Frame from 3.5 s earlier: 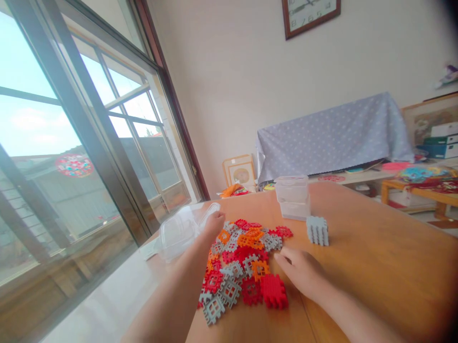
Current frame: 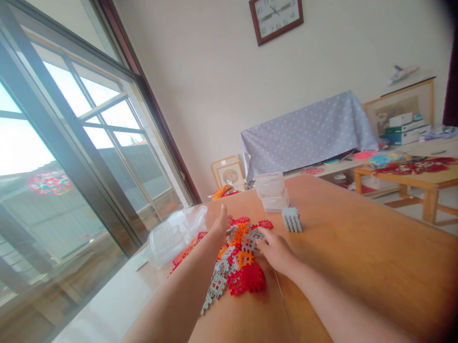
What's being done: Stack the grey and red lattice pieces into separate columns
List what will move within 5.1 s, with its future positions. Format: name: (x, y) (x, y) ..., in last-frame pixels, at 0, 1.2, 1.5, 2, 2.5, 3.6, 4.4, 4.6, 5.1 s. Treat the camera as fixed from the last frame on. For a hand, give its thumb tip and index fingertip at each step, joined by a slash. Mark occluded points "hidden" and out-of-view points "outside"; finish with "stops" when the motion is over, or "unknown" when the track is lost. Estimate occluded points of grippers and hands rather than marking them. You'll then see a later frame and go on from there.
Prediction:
solid red lattice piece: hidden hidden hidden hidden hidden hidden (239, 246) (242, 248) (249, 269)
pile of red, grey and orange lattice pieces: (230, 250) (228, 248) (223, 249) (223, 250) (220, 251) hidden (218, 253) stops
left hand: (224, 204)/(235, 216) (234, 224)/(233, 226) (244, 258)/(240, 242) (228, 233)/(228, 237) (229, 260)/(227, 261) unknown
right hand: (258, 240)/(255, 230) (261, 238)/(259, 242) (261, 239)/(259, 243) (262, 239)/(259, 244) (262, 239)/(260, 245) (261, 240)/(259, 245) (251, 251)/(249, 224) (251, 260)/(243, 235) (256, 281)/(252, 260)

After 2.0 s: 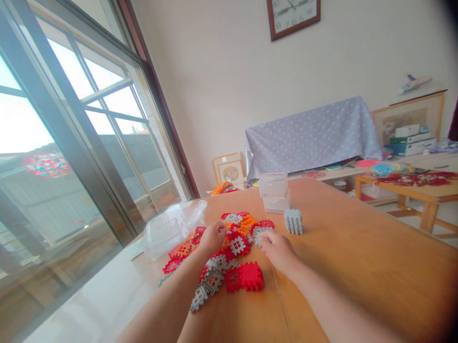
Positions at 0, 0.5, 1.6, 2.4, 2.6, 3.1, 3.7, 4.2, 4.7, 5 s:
solid red lattice piece: hidden hidden hidden (239, 243) (243, 246) (248, 268) (249, 272) stops
left hand: (228, 230)/(227, 234) (227, 257)/(225, 257) unknown
right hand: (262, 238)/(259, 243) (262, 239)/(259, 244) (261, 239)/(259, 244) (251, 249)/(251, 222) (251, 258)/(244, 232) (255, 281)/(252, 258) (258, 290)/(253, 266) (266, 296)/(258, 274) (265, 293)/(259, 273) (262, 292)/(257, 272)

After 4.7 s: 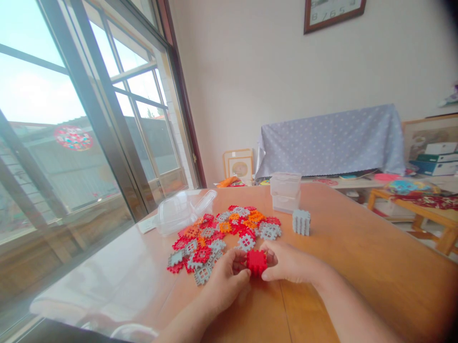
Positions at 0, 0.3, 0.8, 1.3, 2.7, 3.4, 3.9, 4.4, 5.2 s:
left hand: (251, 274)/(252, 262) (251, 275)/(251, 261) (250, 275)/(249, 263) (249, 274)/(248, 264) (247, 276)/(250, 264) (246, 267)/(246, 267) (243, 270)/(246, 266) (234, 267)/(238, 258) (250, 244)/(247, 236)
right hand: (267, 279)/(262, 261) (264, 278)/(261, 260) (265, 276)/(259, 256) (264, 273)/(259, 255) (270, 274)/(276, 281) (269, 267)/(270, 278) (270, 268)/(271, 277) (267, 247)/(268, 257) (267, 238)/(266, 245)

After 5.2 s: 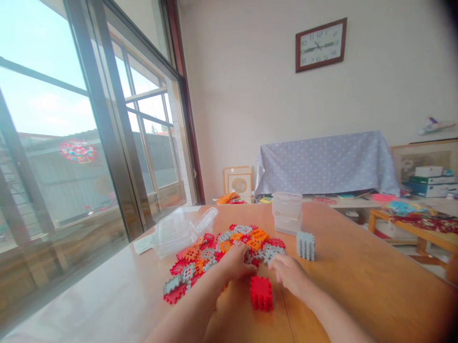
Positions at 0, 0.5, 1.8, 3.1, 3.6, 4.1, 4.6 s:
pile of red, grey and orange lattice pieces: (223, 252) (229, 252) (224, 258) (231, 255) stops
left hand: (255, 269)/(251, 260) (238, 235)/(238, 232) (216, 299)/(208, 260) (200, 258)/(194, 252) (205, 250)/(209, 245) (199, 255)/(200, 253) (202, 258)/(203, 247)

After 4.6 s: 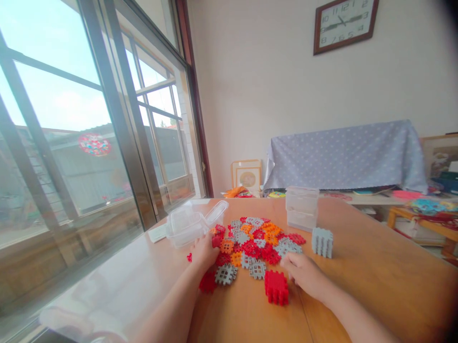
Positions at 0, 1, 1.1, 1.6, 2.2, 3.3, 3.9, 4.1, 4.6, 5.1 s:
solid red lattice piece: hidden (275, 261) (276, 263) (276, 275) stops
left hand: (214, 249)/(214, 238) (273, 275)/(270, 246) (275, 278)/(270, 248) (258, 270)/(262, 258) (267, 302)/(268, 270) (236, 247)/(238, 244) (235, 245)/(232, 239) (241, 224)/(236, 227) (245, 222)/(242, 224) (243, 232)/(239, 230)
right hand: (282, 261)/(286, 271) (284, 275)/(276, 249) (284, 278)/(277, 254) (285, 289)/(277, 267) (284, 292)/(277, 274) (287, 251)/(286, 257) (287, 250)/(290, 263) stops

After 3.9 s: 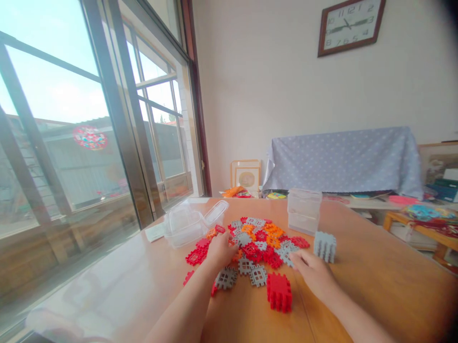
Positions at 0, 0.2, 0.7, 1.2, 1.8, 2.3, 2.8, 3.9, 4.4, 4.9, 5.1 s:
solid red lattice piece: hidden hidden hidden hidden hidden (233, 229) (261, 246) (280, 279) (280, 283) stops
left hand: (237, 247)/(233, 240) (243, 226)/(238, 229) (247, 223)/(244, 226) (244, 234)/(240, 231) unknown
right hand: (291, 254)/(294, 267) (290, 255)/(292, 266) (289, 255)/(292, 268) (290, 255)/(294, 269) (290, 254)/(294, 268) (291, 254)/(294, 268) (291, 255)/(287, 244) (289, 296)/(284, 272) (288, 272)/(288, 266) (293, 255)/(298, 269) (291, 257)/(295, 268)

